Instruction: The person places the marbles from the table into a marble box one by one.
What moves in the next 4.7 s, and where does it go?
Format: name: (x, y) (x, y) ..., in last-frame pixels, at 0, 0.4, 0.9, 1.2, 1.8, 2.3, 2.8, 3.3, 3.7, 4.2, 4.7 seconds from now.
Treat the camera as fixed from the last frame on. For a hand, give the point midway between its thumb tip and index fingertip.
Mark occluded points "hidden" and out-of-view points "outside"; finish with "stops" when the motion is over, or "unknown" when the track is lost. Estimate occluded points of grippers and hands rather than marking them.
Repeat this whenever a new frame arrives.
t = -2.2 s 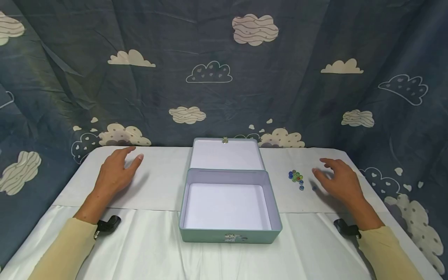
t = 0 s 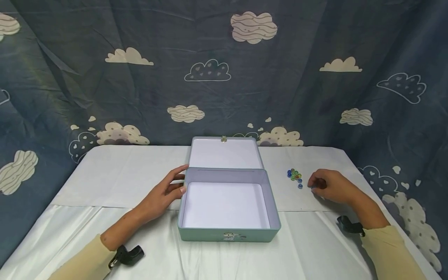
blue glass marble: (312, 187) (312, 187) (306, 182) (300, 181) (288, 184) (279, 188) (269, 192) (261, 198) (245, 213) stops
right hand: (314, 188) (314, 187) (310, 182) (303, 183) (293, 185) (284, 188) (277, 193) (274, 194) (285, 184) (300, 175) (306, 179)

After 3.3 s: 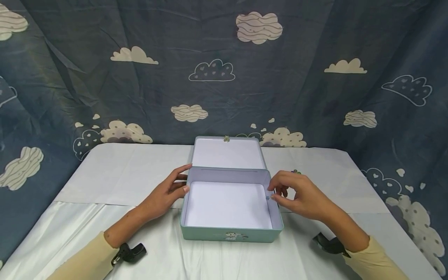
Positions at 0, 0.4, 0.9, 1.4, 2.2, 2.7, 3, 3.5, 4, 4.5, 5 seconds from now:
blue glass marble: (267, 198) (242, 207) stops
blue glass marble: (303, 187) (303, 187) (303, 187) (303, 187) (302, 187) (302, 188) (302, 185) (294, 184) (286, 186) (278, 193) (269, 192)
right hand: (277, 194) (288, 185) (303, 176) (309, 180) (306, 188) (306, 189) (306, 187) (299, 184) (291, 186) (283, 192) (273, 191)

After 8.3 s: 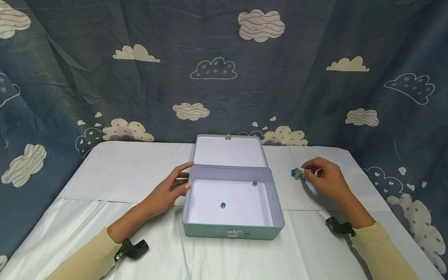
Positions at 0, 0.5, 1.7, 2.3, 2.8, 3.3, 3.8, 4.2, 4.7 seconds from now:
blue glass marble: (303, 180) (303, 180) (302, 181) (294, 176) (283, 173) (270, 172) (229, 184) stops
right hand: (309, 168) (310, 177) (308, 181) (300, 176) (288, 173) (276, 172) (275, 171) (284, 167) (297, 163)

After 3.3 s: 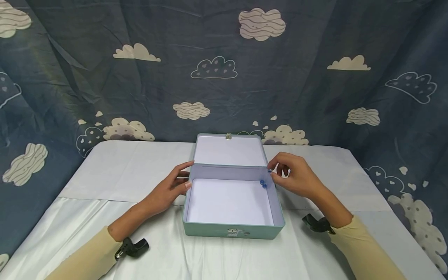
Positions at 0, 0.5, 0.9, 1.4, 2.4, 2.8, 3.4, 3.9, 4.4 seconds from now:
blue glass marble: (270, 171) (268, 218) stops
yellow-green glass marble: hidden hidden hidden hidden (304, 174) (304, 173) (305, 171) (298, 167) (287, 169)
right hand: (276, 171) (276, 170) (285, 166) (298, 162) (310, 170) (309, 172) (309, 170) (303, 167) (293, 170)

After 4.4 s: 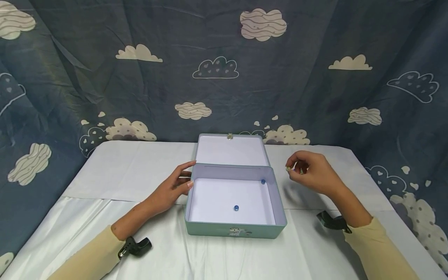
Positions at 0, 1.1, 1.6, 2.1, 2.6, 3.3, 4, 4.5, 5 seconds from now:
yellow-green glass marble: (288, 169) (261, 185) (249, 194) hidden hidden (256, 190) stops
right hand: (294, 169) (267, 186) (257, 196) (252, 198) (265, 183) (292, 163) (307, 166) (308, 171) (309, 174)

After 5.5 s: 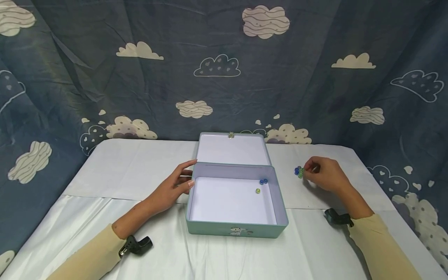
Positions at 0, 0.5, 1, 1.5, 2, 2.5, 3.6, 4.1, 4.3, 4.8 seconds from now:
red-orange glass marble: (305, 172) (297, 169) (287, 172) (275, 178) (271, 185) (267, 179) hidden hidden hidden (265, 219)
right hand: (309, 171) (302, 169) (293, 172) (280, 178) (277, 188) (274, 179) (304, 163) (306, 171) (305, 174) (305, 176)

